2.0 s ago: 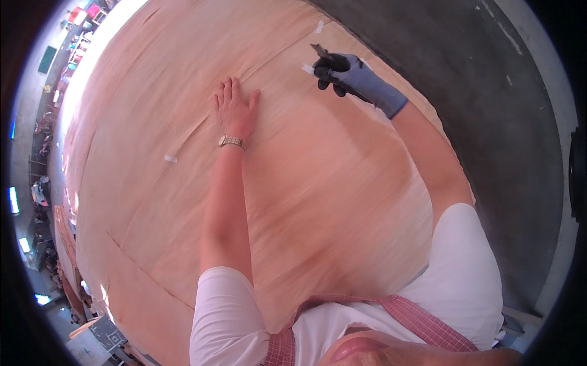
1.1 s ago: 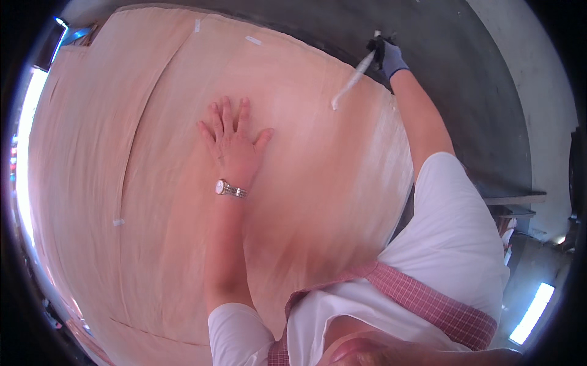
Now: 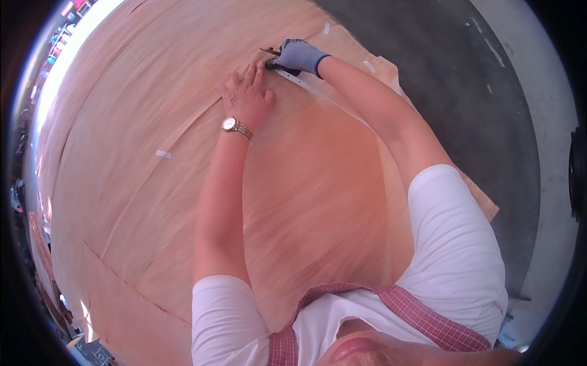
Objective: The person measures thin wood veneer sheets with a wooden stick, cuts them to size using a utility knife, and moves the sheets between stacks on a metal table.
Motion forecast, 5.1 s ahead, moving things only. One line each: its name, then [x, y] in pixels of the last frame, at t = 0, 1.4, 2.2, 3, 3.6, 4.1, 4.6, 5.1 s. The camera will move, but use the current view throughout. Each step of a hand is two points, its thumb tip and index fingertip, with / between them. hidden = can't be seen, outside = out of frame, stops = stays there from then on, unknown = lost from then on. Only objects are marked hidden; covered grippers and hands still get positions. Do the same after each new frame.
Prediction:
utility knife: [272, 51] [476, 126] [226, 205] [208, 146] [276, 356] outside outside outside
white paper tape strip: [295, 81] [436, 124] [295, 276] [263, 187] [267, 357] outside outside outside
wide veneer sheet with knots: [138, 325] [138, 325] [138, 325] [138, 325] [164, 358] [158, 313] [149, 338] [126, 350]
left hand: [269, 90]/[262, 64] [331, 154]/[329, 121] [231, 235]/[201, 223] [229, 201]/[213, 183] [208, 313]/[197, 304] [212, 298]/[208, 292] [169, 332]/[167, 330] outside/[111, 365]
right hand: [273, 69]/[287, 63] [470, 118]/[469, 117] [251, 226]/[241, 208] [217, 152]/[222, 144] [271, 363]/[275, 355] outside outside outside

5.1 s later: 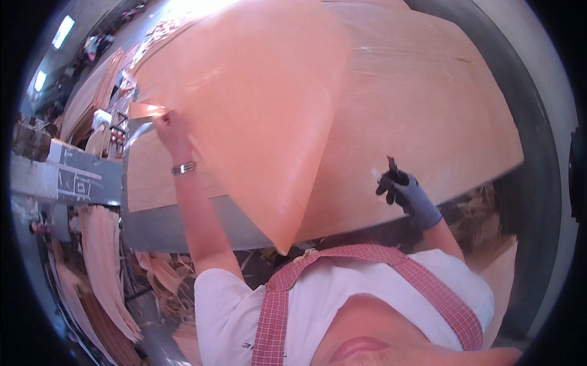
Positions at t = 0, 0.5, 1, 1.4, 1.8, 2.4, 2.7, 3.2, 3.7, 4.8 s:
utility knife: [393, 166] [315, 210] [263, 149] [271, 142] [296, 82] [301, 80] [296, 84] [373, 64] [372, 77] [201, 104]
white paper tape strip: [376, 174] [294, 222] [245, 148] [255, 139] [282, 88] [299, 115] [302, 117] [366, 96] [364, 104] [213, 128]
wide veneer sheet with knots: [257, 114] [201, 139] [229, 179] [242, 181] [236, 184] stops
left hand: [169, 112]/[171, 117] [123, 199]/[128, 201] [141, 251]/[145, 252] [143, 236]/[140, 235] [257, 123]/[254, 99] [284, 102]/[284, 86] [289, 101]/[291, 89] [338, 74]/[344, 57] [359, 87]/[366, 78] [196, 122]/[188, 106]
right hand: [383, 179]/[381, 181] [296, 226]/[297, 220] [246, 159]/[251, 150] [255, 149]/[262, 142] [287, 93]/[287, 96] [293, 89]/[294, 95] [295, 94]/[303, 97] [362, 69]/[363, 75] [365, 82]/[365, 87] [197, 113]/[204, 116]

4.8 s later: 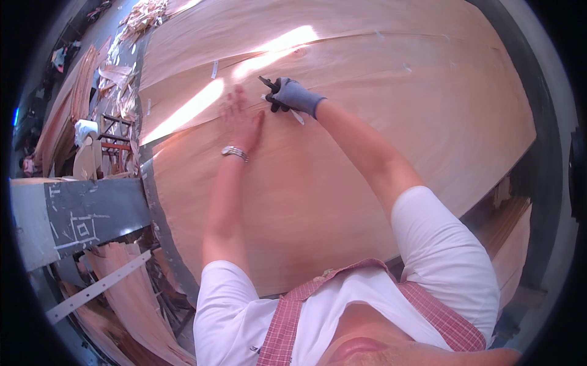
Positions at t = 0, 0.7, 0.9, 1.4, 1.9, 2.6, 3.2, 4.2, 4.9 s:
utility knife: [268, 83] [294, 126] [294, 180] [255, 234] [165, 175] [154, 133] [175, 151] [176, 152] [227, 143]
white paper tape strip: [296, 116] [275, 137] [279, 183] [250, 235] [160, 178] [149, 144] [163, 155] [166, 157] hidden
left hand: [262, 112]/[245, 88] [260, 118]/[261, 104] [274, 175]/[278, 174] [206, 185]/[178, 154] [168, 137]/[145, 98] [159, 164]/[157, 147] [157, 159]/[158, 147] [160, 166]/[162, 154] [165, 168]/[166, 152]
right hand: [266, 98]/[274, 102] [275, 139]/[276, 140] [279, 198]/[277, 192] [257, 243]/[268, 243] [162, 187]/[173, 191] [149, 143]/[155, 148] [168, 155]/[167, 163] [167, 159]/[171, 165] [223, 157]/[238, 157]

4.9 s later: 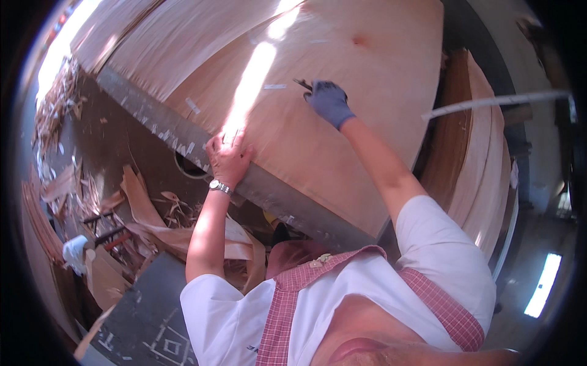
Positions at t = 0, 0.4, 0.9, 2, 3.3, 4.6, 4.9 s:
utility knife: [304, 85] [435, 210] [439, 252] [375, 187] [308, 184] [302, 160] [328, 144]
wide veneer sheet with knots: [335, 101] [335, 101] [335, 101] [335, 101] [335, 101] [316, 56] [339, 60]
long bamboo stick: hidden [475, 228] [460, 229] [389, 74] [319, 47] [334, 144] hidden
left hand: [249, 148]/[245, 128] [242, 138]/[237, 130] [330, 200]/[338, 164] [229, 96]/[208, 77] [150, 78]/[139, 66] [340, 105]/[335, 102] [378, 138]/[373, 131]
right hand: [309, 96]/[318, 91] [434, 213]/[435, 215] [439, 255]/[442, 255] [367, 180]/[358, 182] [302, 177]/[302, 180] [291, 159]/[299, 152] [321, 142]/[341, 135]

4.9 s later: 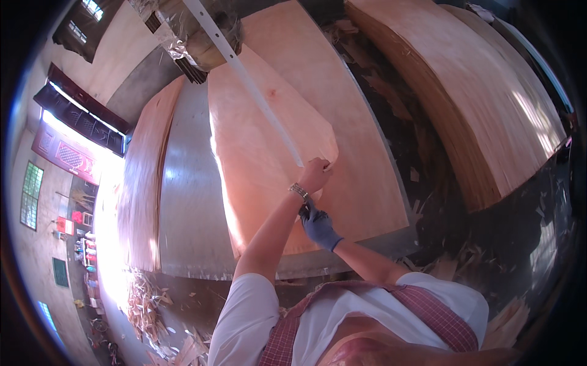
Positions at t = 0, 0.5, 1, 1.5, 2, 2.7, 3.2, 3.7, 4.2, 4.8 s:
utility knife: [305, 210] [381, 182] [509, 171] [547, 150] [554, 133] [555, 131] [552, 147] [547, 147] [547, 144] [545, 149]
wide veneer sheet with knots: [284, 137] [302, 138] [373, 122] [429, 110] [458, 93] [473, 99] [476, 111] [471, 111] [469, 142] [474, 153]
left hand: [330, 172]/[326, 170] [302, 215]/[305, 207] [389, 250]/[392, 250] [397, 194]/[399, 193] [461, 158]/[461, 160] [495, 162]/[494, 165] [497, 177]/[495, 178] [500, 172]/[499, 173] [503, 180]/[502, 183] [491, 194]/[488, 194]
right hand: [301, 213]/[306, 198] [370, 186]/[369, 192] [504, 172]/[501, 175] [543, 149]/[541, 153] [552, 132]/[550, 132] [554, 130]/[552, 129] [550, 146]/[549, 144] [547, 145]/[546, 142] [546, 143]/[545, 140] [544, 151]/[543, 148]

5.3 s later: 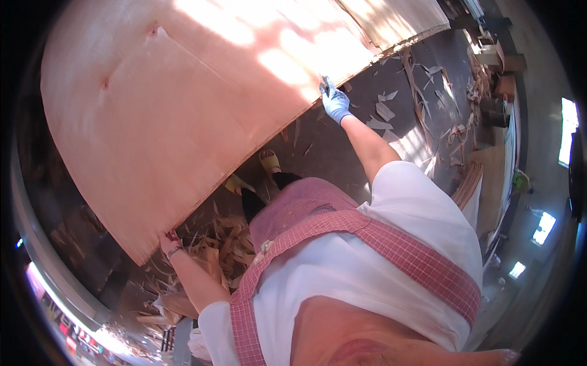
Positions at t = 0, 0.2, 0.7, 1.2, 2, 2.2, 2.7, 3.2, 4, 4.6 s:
utility knife: [326, 86] [326, 85] [332, 86] [288, 106] [190, 163] [113, 214] [81, 272] [81, 288] [97, 285] [92, 276]
wide veneer sheet with knots: [183, 96] [184, 89] [185, 75] [114, 63] stops
long bamboo stick: hidden hidden hidden [348, 8] [82, 88] [41, 195] [48, 267] [48, 277] [51, 256] [47, 248]
narrow veneer strip: [38, 225] [38, 225] [38, 225] [38, 225] [38, 225] [38, 225] [38, 225] [62, 290] [61, 270] [54, 261]
left hand: [159, 228]/[162, 225] [161, 226]/[163, 223] [160, 226]/[164, 224] [187, 199]/[168, 197] [184, 283]/[178, 279] [171, 297]/[166, 294] [135, 323]/[133, 321] [96, 314]/[94, 314] [96, 304]/[97, 302] [92, 299]/[94, 298]
right hand: [321, 88]/[326, 76] [321, 89]/[326, 75] [323, 88]/[332, 78] [395, 121]/[400, 125] [178, 164]/[192, 170] [107, 219]/[118, 219] [81, 277]/[85, 274] [84, 292]/[81, 284] [97, 288]/[96, 281] [94, 281]/[94, 276]

